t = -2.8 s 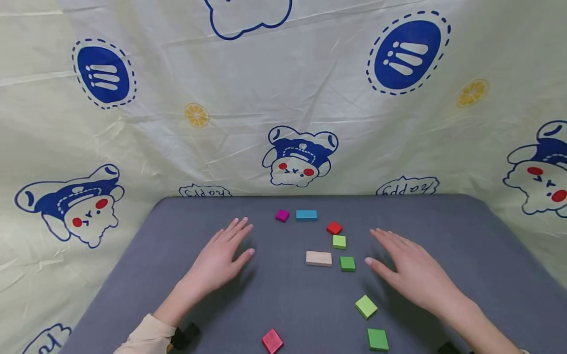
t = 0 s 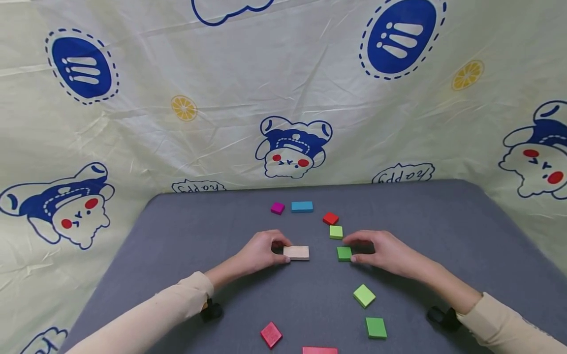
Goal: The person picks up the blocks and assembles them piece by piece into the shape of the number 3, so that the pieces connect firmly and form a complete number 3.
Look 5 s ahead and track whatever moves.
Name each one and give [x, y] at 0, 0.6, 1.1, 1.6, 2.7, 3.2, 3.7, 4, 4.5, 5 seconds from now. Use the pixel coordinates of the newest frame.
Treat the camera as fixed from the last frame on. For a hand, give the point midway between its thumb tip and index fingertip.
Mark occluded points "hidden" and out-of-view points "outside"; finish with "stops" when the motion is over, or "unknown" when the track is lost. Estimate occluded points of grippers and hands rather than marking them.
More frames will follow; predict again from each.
green square block: [345, 254] [344, 254] [344, 253] [330, 251] [313, 253] stops
right hand: [356, 250] [355, 253] [355, 251] [341, 250] [324, 253] [323, 254] [324, 253] [332, 244] [345, 232] [348, 231]

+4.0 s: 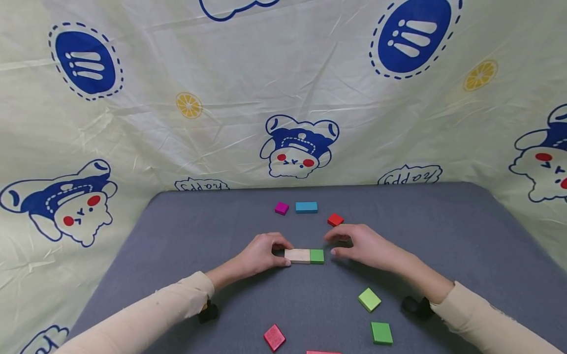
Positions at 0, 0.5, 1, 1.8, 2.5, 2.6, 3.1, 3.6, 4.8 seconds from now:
lime green square block: [341, 232] [341, 232] [340, 233] [337, 236] [325, 238] [324, 239] [319, 241] stops
right hand: [337, 246] [350, 234] [354, 233] [349, 236] [337, 238] [336, 238] [331, 241] stops

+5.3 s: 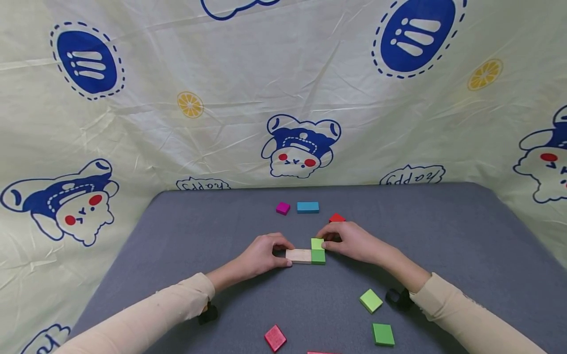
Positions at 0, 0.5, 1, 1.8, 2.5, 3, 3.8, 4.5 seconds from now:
lime green square block: [371, 300] [371, 300] [371, 300] [371, 300] [371, 300] [371, 301] [350, 288] [330, 272]
right hand: [329, 242] [329, 241] [340, 240] [362, 265] [375, 290] [378, 296] [360, 285] [341, 272]

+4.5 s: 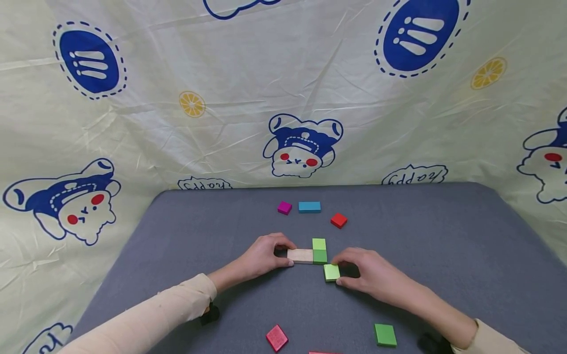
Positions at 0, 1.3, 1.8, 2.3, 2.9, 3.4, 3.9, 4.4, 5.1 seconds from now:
lime green square block: [331, 272] [325, 273] [322, 270] stops
right hand: [342, 273] [338, 272] [335, 271] [334, 271] [334, 271] [334, 271] [343, 270] [360, 294] [382, 324]

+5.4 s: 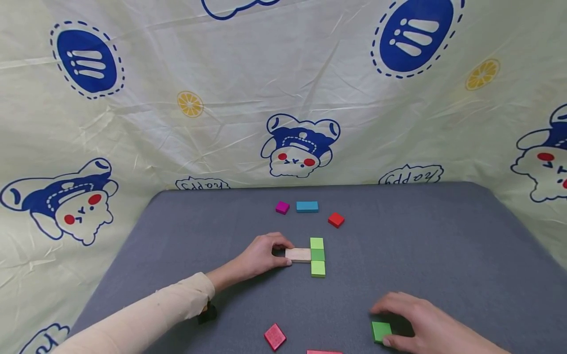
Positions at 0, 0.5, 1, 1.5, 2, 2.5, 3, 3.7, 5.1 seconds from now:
green square block: [383, 332] [383, 332] [382, 332] [378, 329] [351, 307] [329, 293] [322, 288] [318, 285] [318, 283]
right hand: [384, 327] [397, 331] [396, 331] [388, 330] [361, 309] [340, 294] [335, 290] [332, 287] [332, 286]

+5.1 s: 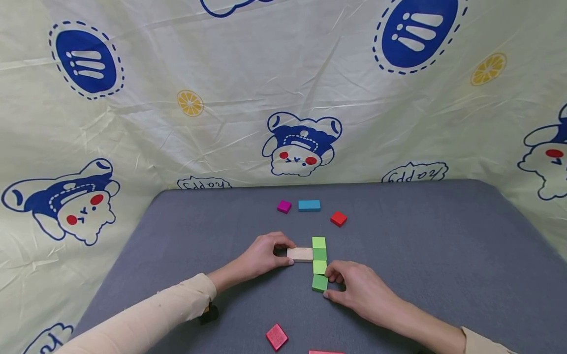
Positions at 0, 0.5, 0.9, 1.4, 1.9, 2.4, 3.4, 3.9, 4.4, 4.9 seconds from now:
pink rectangular block: [326, 353] [326, 353] [326, 353] [326, 353] [326, 353] [326, 353] [326, 353] [326, 353] [322, 353] [313, 332]
left hand: [305, 253] [305, 254] [305, 254] [305, 253] [305, 253] [305, 253] [329, 323] [330, 353] outside [319, 331]
right hand: [334, 286] [336, 282] [338, 263] [328, 257] stops

